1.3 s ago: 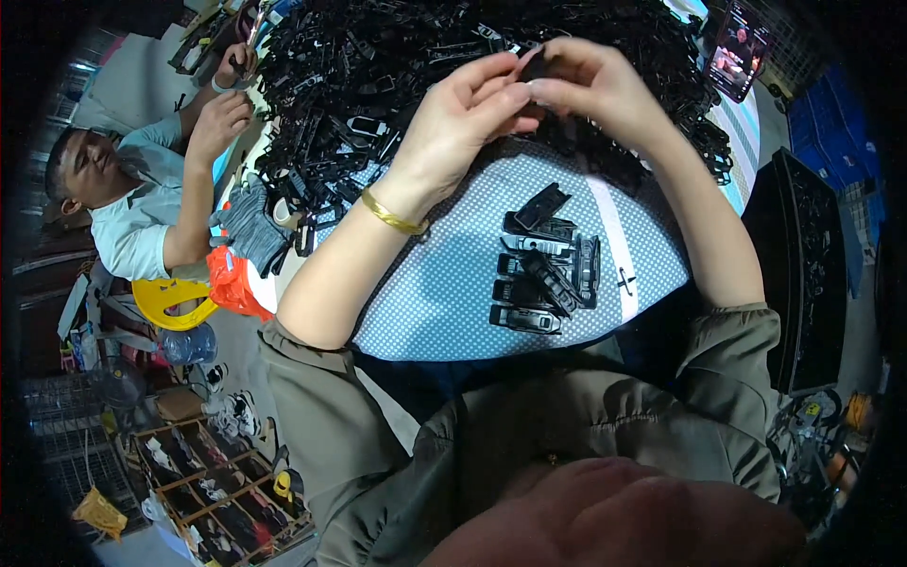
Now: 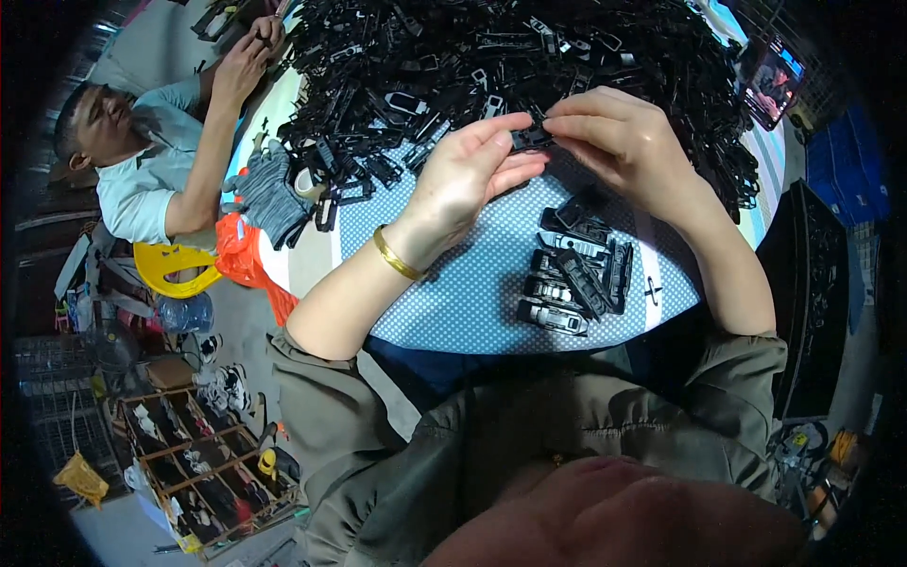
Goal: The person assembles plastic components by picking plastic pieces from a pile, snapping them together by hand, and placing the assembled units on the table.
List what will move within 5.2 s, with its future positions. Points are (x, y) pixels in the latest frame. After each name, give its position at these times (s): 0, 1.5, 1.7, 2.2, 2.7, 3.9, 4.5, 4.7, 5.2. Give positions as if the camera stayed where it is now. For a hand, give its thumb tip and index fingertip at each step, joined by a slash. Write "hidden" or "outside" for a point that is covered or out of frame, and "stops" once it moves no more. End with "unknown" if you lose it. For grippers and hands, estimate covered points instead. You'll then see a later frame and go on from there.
black plastic buckle assembly: (530, 137) (566, 184) (549, 169) (532, 130) (527, 130) (522, 129) (572, 269) stops
left hand: (504, 130)/(523, 123) (550, 172)/(565, 159) (536, 158)/(550, 149) (509, 133)/(523, 114) (518, 143)/(513, 108) (517, 138)/(512, 93) (577, 222)/(594, 189) (514, 118)/(535, 113) (502, 134)/(506, 114)
right hand: (571, 142)/(557, 122) (464, 79)/(466, 72) (514, 71)/(509, 53) (555, 121)/(554, 100) (549, 127)/(550, 107) (546, 135)/(526, 116) (626, 65)/(621, 45) (586, 83)/(586, 55) (604, 152)/(608, 131)

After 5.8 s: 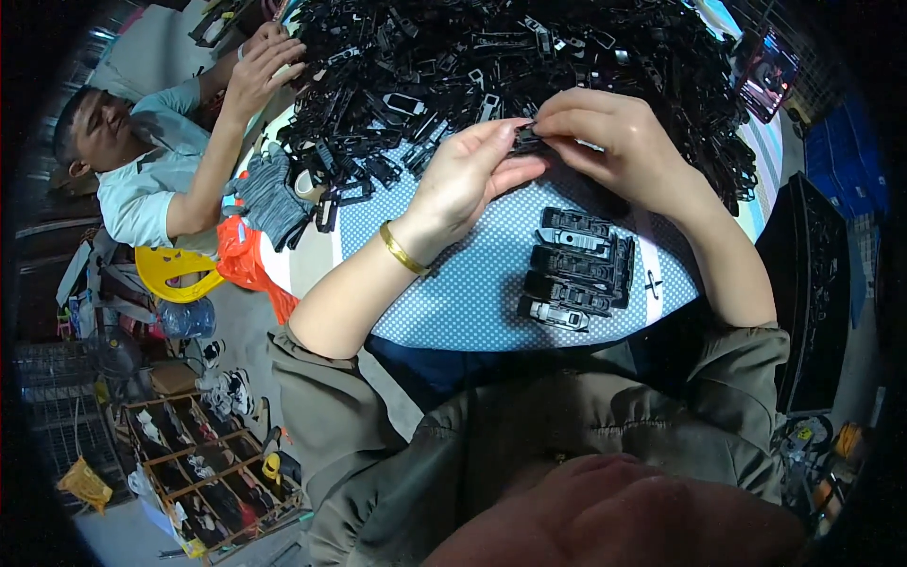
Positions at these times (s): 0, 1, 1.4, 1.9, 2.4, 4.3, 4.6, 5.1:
black plastic buckle assembly: (527, 139) (523, 141) (556, 171) (561, 177) (564, 177) (545, 129) (552, 136) (521, 134)
left hand: (503, 126)/(530, 125) (514, 127)/(527, 105) (547, 161)/(556, 142) (555, 165)/(565, 150) (556, 168)/(565, 152) (502, 128)/(530, 119) (512, 130)/(529, 116) (525, 142)/(507, 87)
right hand: (559, 144)/(548, 124) (547, 142)/(525, 123) outside (510, 0)/outside outside (566, 141)/(541, 106) (563, 152)/(535, 118) (546, 148)/(530, 126)

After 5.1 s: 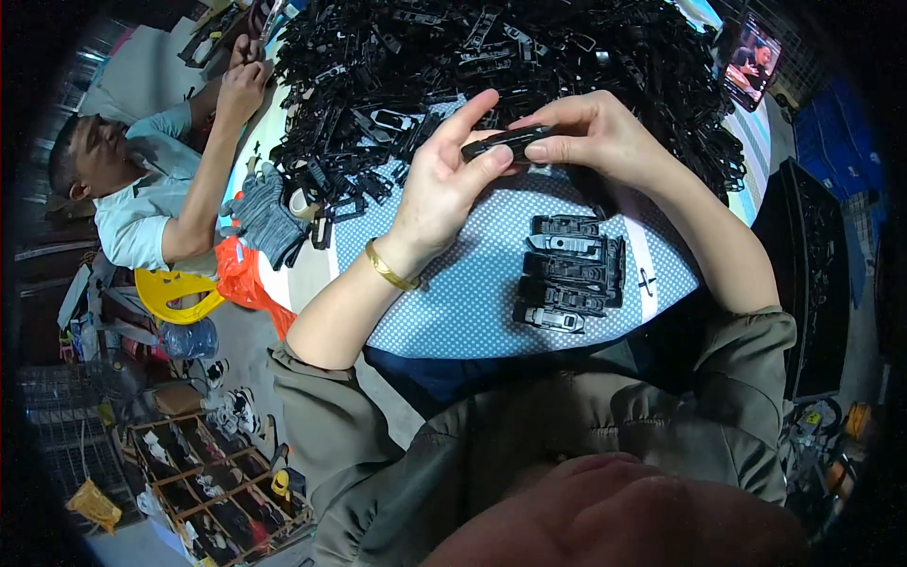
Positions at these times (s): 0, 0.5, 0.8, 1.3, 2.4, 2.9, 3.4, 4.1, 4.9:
black plastic buckle assembly: (506, 143) (560, 232) (570, 222) stops
black plastic buckle assembly: hidden hidden hidden hidden hidden hidden hidden (511, 82) (490, 113)
left hand: (509, 151)/(490, 98) (556, 271)/(592, 235) (189, 330)/(188, 303) (220, 89)/(230, 82) (344, 206)/(351, 201) (335, 302)/(343, 299) (223, 350)/(224, 343) (489, 145)/(494, 134) (469, 118)/(481, 103)
right hand: (531, 155)/(514, 135) (580, 82)/(581, 59) (585, 73)/(586, 53) (556, 63)/(555, 45) (579, 71)/(583, 61) (615, 48)/(611, 35) (555, 107)/(558, 67) (558, 86)/(536, 54) (556, 108)/(532, 67)

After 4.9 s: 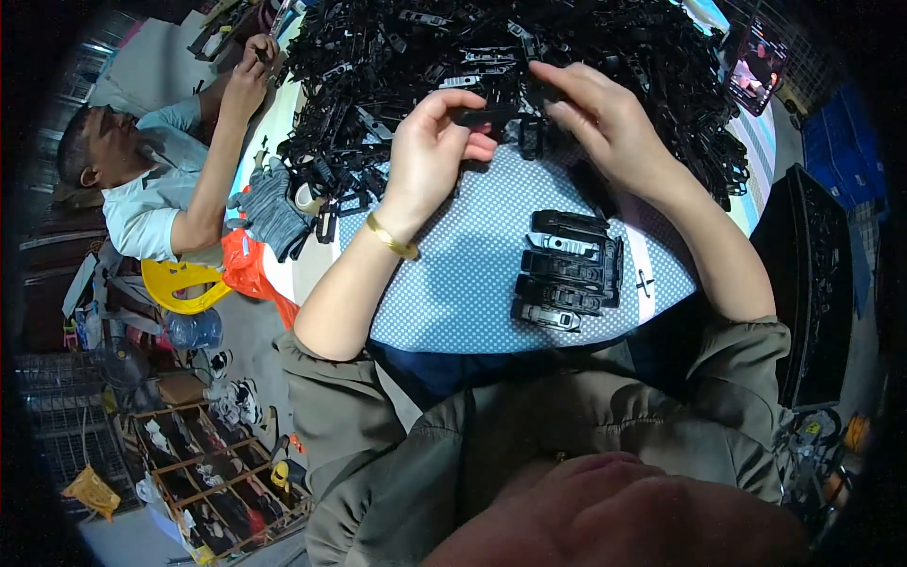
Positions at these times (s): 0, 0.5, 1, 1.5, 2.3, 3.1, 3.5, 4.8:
black plastic buckle assembly: (493, 113) (525, 143) (532, 138) (513, 138) (514, 142) (482, 123) (522, 145) (592, 261)
left hand: (473, 118)/(484, 104) (486, 134)/(493, 121) (508, 220)/(527, 180) (504, 154)/(510, 126) (502, 138)/(506, 115) (455, 116)/(474, 109) (491, 138)/(507, 128) (567, 237)/(592, 224)
right hand: (558, 110)/(535, 69) (535, 127)/(529, 120) (548, 134)/(529, 110) (538, 144)/(529, 117) (534, 154)/(518, 122) (550, 134)/(557, 116) (549, 159)/(527, 126) (563, 127)/(576, 108)

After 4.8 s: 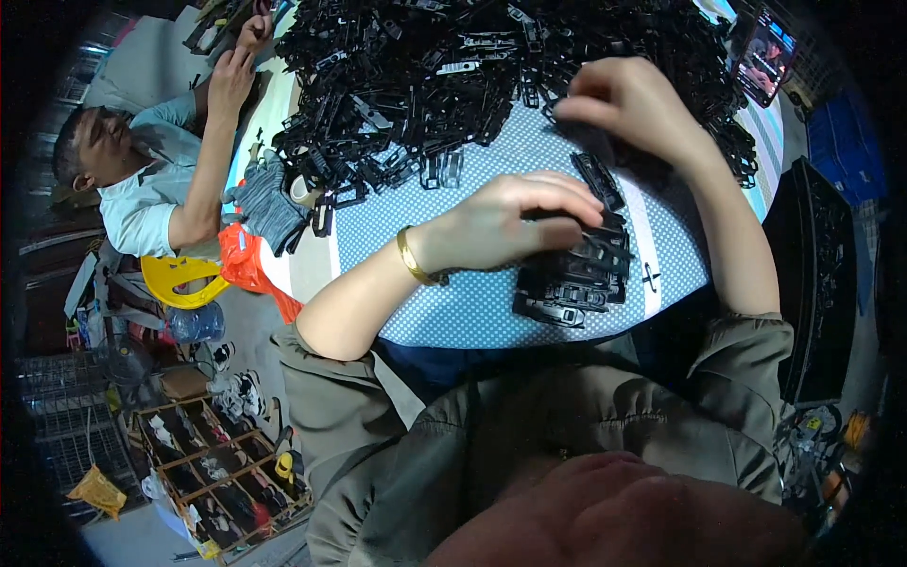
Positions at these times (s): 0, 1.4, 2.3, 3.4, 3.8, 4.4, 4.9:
black plastic buckle assembly: (598, 252) (641, 256) stops
black plastic buckle assembly: hidden hidden (510, 105) (551, 160) (539, 145) (517, 121) (502, 105)
left hand: (572, 228)/(599, 214) (526, 47)/(520, 32) (480, 107)/(498, 94) (538, 154)/(546, 130) (518, 135)/(531, 124) (482, 114)/(505, 103) (473, 105)/(490, 88)
right hand: (568, 113)/(581, 93) (583, 46)/(588, 37) (542, 99)/(551, 99) (566, 26)/(566, 23) (569, 49)/(570, 35) (548, 55)/(566, 54) (519, 89)/(514, 71)

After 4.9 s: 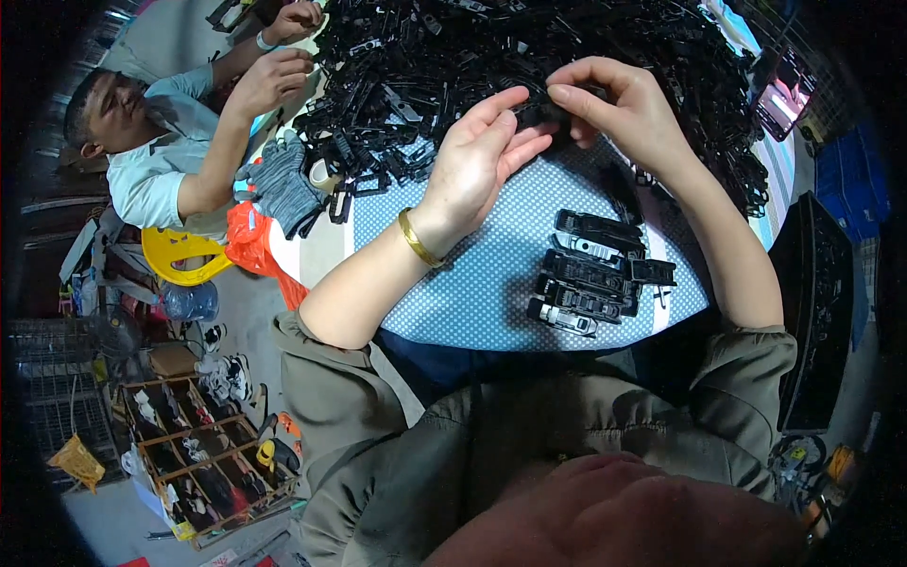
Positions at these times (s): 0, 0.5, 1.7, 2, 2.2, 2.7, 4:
black plastic buckle assembly: (533, 113) (529, 128) (594, 258) (595, 250) stops
black plastic buckle assembly: hidden hidden hidden hidden hidden (557, 122) (531, 120)
left hand: (506, 109)/(522, 95) (512, 117)/(524, 97) (584, 269)/(621, 250) (547, 135)/(551, 107) (533, 117)/(547, 102) (539, 135)/(549, 123) (520, 136)/(524, 91)
right hand: (555, 99)/(549, 82) (540, 119)/(541, 104) (620, 56)/(618, 33) (619, 53)/(622, 42) (548, 113)/(548, 95) (611, 116)/(603, 93) (549, 133)/(542, 99)

